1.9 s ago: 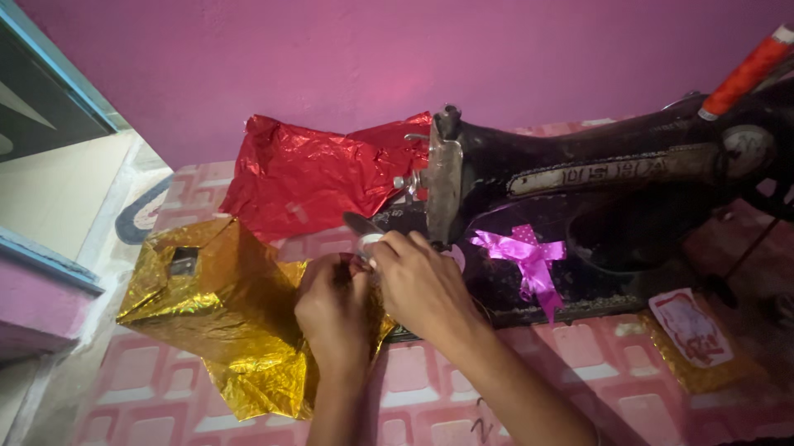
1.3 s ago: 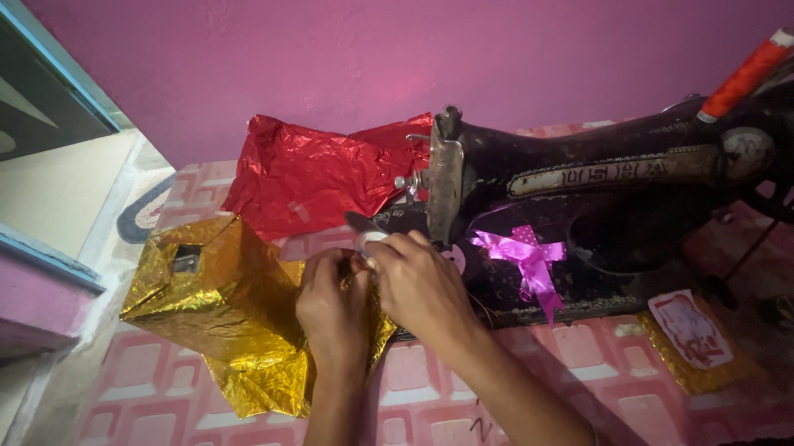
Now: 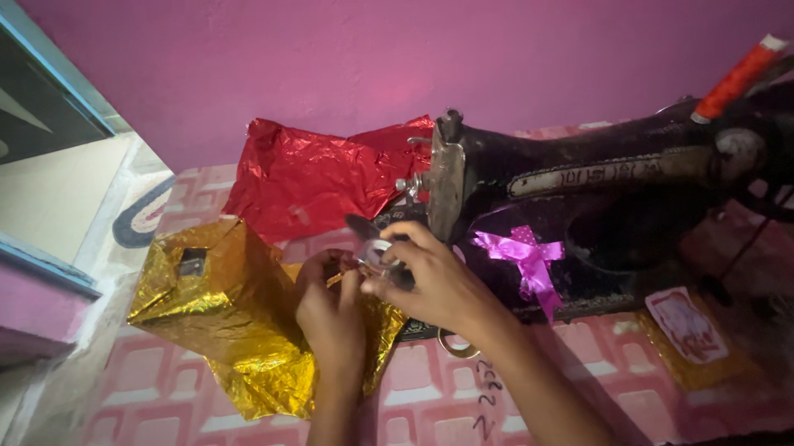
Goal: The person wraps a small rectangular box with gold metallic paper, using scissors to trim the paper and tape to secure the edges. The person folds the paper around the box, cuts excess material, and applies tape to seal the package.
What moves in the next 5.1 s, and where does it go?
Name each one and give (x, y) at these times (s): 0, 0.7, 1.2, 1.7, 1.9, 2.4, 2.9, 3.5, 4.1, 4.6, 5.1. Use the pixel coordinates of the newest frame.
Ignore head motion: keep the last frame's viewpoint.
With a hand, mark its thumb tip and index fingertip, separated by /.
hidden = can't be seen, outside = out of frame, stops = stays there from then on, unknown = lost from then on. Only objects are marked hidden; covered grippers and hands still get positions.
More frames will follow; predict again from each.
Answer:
large brass-handled scissors: (395, 264) (395, 264) (395, 264) (395, 264) (423, 279) (435, 299) (430, 318) (435, 355) (440, 353) (426, 373) (418, 362)
small roll of clear tape: (377, 256) (391, 272) (375, 273) (382, 270) (371, 272) (372, 276) (349, 282) (346, 294) (361, 263) hidden hidden
left hand: (349, 266)/(338, 258) (345, 288)/(337, 283) (345, 289)/(335, 279) (353, 279)/(348, 270) (359, 270)/(344, 266) (347, 252)/(332, 246) (345, 232)/(332, 224) (333, 253)/(320, 252) (355, 216)/(351, 222) (362, 215)/(368, 224) (344, 227)/(356, 228)
right hand: (374, 289)/(391, 264) (388, 305)/(382, 285) (407, 296)/(400, 258) (443, 326)/(437, 287) (459, 330)/(455, 293) (445, 316)/(454, 329) (448, 330)/(459, 360) (480, 366)/(457, 414) (489, 366)/(461, 424) (481, 381)/outside (480, 365)/(439, 436)

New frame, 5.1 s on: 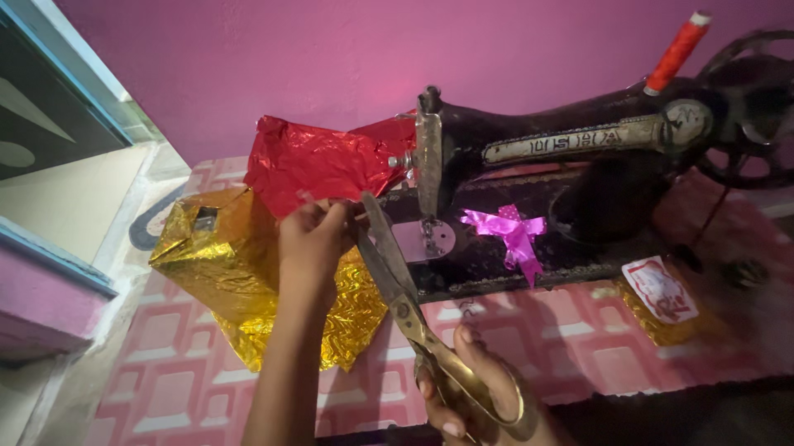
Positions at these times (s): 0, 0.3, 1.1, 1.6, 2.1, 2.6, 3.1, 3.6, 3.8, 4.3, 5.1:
large brass-handled scissors: (407, 315) (413, 303) (406, 306) (408, 309) (410, 303) (418, 276) (414, 254) (414, 253) (413, 249) (409, 251) (408, 255)
strip of clear tape: hidden hidden hidden hidden hidden (354, 247) (362, 255) (368, 259) (362, 263) (383, 281) (381, 253)
left hand: (342, 208)/(352, 209) (343, 221)/(358, 219) (337, 231)/(350, 236) (341, 238)/(352, 241) (337, 245)/(347, 245) (344, 246)/(355, 246) (344, 253)/(359, 253) (376, 271)/(371, 262) (370, 270)/(365, 261) (385, 297)/(385, 277) (376, 276)/(379, 268)
right hand: (466, 323)/(429, 387) (469, 317)/(432, 377) (445, 325)/(436, 376) (442, 325)/(437, 374) (440, 327)/(440, 370) (434, 320)/(452, 358) (425, 285)/(443, 289) (430, 301)/(455, 292) (433, 298)/(447, 284) (440, 302)/(458, 289) (408, 266)/(390, 240)

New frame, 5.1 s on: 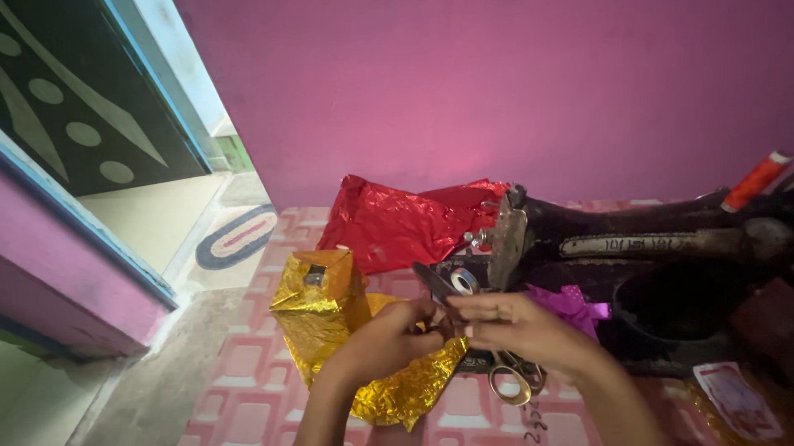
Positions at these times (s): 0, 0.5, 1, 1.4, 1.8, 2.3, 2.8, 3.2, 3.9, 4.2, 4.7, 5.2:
strip of clear tape: (447, 317) (443, 295) (436, 271) (352, 249) (314, 251) (323, 249) (328, 256) (333, 265) (324, 274) (321, 276) (328, 276) (329, 280)
left hand: (443, 340)/(444, 331) (433, 312)/(435, 296) (422, 283)/(421, 268) (328, 261)/(331, 257) (282, 265)/(282, 260) (316, 304)/(294, 260) (326, 327)/(298, 246) (331, 328)/(296, 252) (329, 325)/(294, 263) (322, 328)/(296, 263) (317, 336)/(312, 272) (318, 337)/(306, 269)
right hand: (471, 334)/(453, 303) (463, 305)/(452, 294) (460, 284)/(448, 284) (379, 245)/(371, 247) (347, 238)/(346, 241) (331, 237)/(337, 239) (338, 252)/(344, 254) (345, 260)/(342, 250) (340, 274)/(334, 262) (337, 281)/(324, 267) (366, 286)/(338, 285) (369, 287)/(349, 283)

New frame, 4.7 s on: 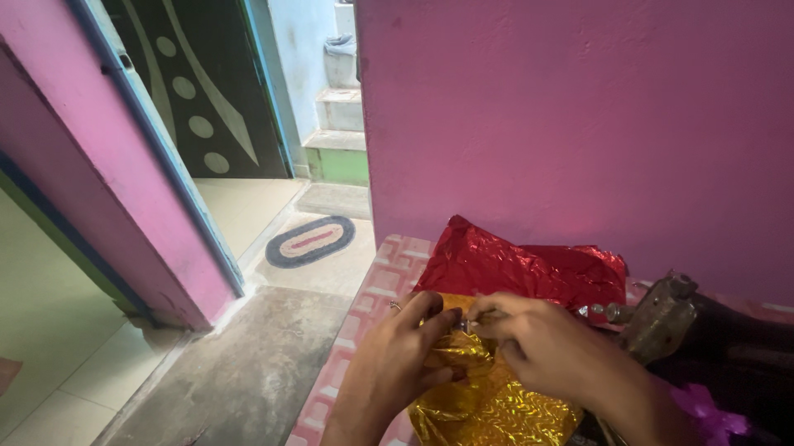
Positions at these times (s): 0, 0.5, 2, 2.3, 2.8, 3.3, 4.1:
box wrapped in gold foil: (459, 349) (462, 355) (478, 353) (469, 345) (500, 362) (488, 371) (508, 380)
small roll of clear tape: (576, 354) (576, 354) (576, 354) (576, 354) (576, 354) (571, 351) (548, 355)
left hand: (448, 380)/(455, 316) (451, 381)/(454, 312) (468, 391)/(440, 299) (496, 378)/(400, 329) (495, 396)/(497, 337) (498, 411)/(512, 365) (527, 429)/(517, 354)
right hand: (505, 342)/(472, 333) (510, 344)/(485, 334) (575, 351)/(541, 309) (629, 377)/(601, 337) (620, 387)/(602, 357) (575, 368)/(580, 340) (570, 376)/(570, 353)

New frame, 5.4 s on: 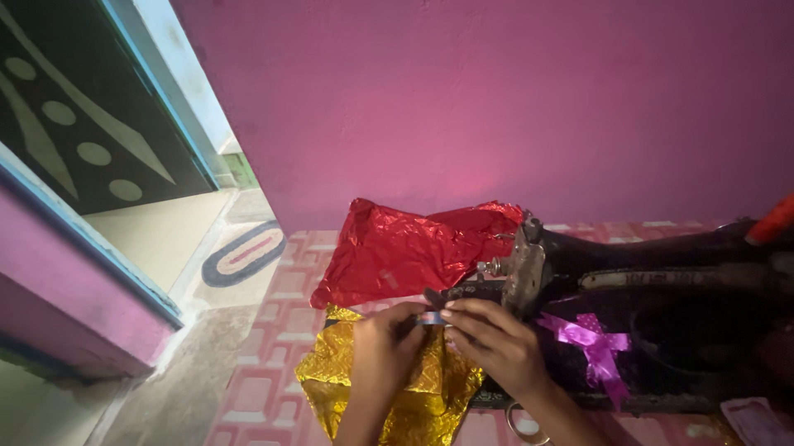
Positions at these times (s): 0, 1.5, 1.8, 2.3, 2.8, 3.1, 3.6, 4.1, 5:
large brass-handled scissors: (481, 352) (481, 352) (481, 352) (481, 352) (481, 352) (481, 352) (481, 348) (481, 346) (468, 343)
small roll of clear tape: (433, 317) (446, 330) (443, 335) (438, 337) (447, 326) (452, 313) (434, 303) (415, 302) (403, 295)
left hand: (423, 325)/(424, 311) (432, 333)/(433, 320) (429, 329)/(427, 317) (394, 317)/(401, 310) (397, 319)/(404, 307) (391, 285)/(397, 282) (399, 273)/(406, 269) (390, 264)/(393, 264) (384, 255)/(391, 262)
right hand: (449, 333)/(447, 312) (454, 347)/(462, 328) (450, 350)/(458, 332) (447, 358)/(446, 348) (448, 349)/(448, 336) (461, 331)/(461, 320) (451, 334)/(455, 307) (509, 409)/(508, 359) (504, 348)/(491, 372)

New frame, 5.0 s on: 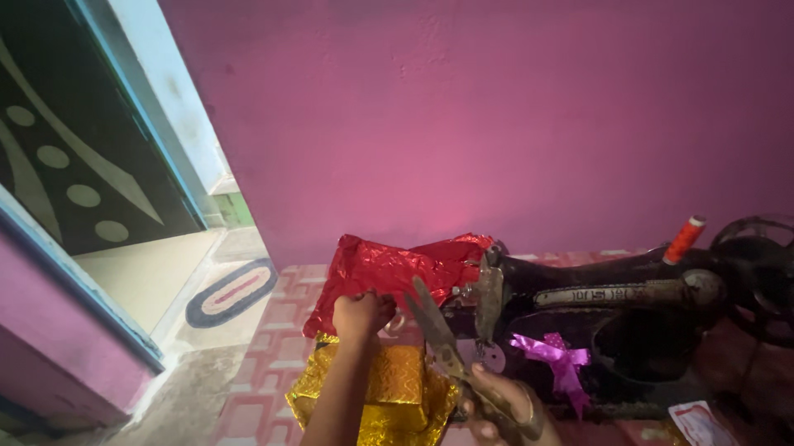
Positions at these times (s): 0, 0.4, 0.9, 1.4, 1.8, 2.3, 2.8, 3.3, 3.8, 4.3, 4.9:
box wrapped in gold foil: (368, 380) (368, 380) (368, 380) (368, 380) (368, 380) (368, 380) (368, 380) (368, 380) (368, 380) (368, 380) (349, 384)
small roll of clear tape: (392, 322) hidden hidden hidden (424, 335) stops
strip of clear tape: hidden hidden hidden hidden (377, 307) (400, 316) (412, 314) (415, 324) (412, 326) (404, 323) (319, 314)
left hand: (373, 287)/(380, 293) (382, 288)/(391, 293) (378, 297)/(392, 300) (374, 303)/(389, 304) (354, 301)/(366, 307) (397, 323)/(398, 315) (414, 323)/(418, 318) (412, 325)/(415, 322) (394, 317)/(401, 313) (392, 327)/(398, 323) (317, 318)/(324, 313)
right hand: (483, 368)/(473, 390) (474, 354)/(460, 408) (470, 352)/(458, 393) (462, 366)/(465, 401) (454, 364)/(475, 404) (470, 401)/(485, 389) (436, 327)/(425, 300) (431, 335)/(424, 329) (428, 344)/(422, 336) (418, 341)/(414, 317) (373, 413)/(368, 324)

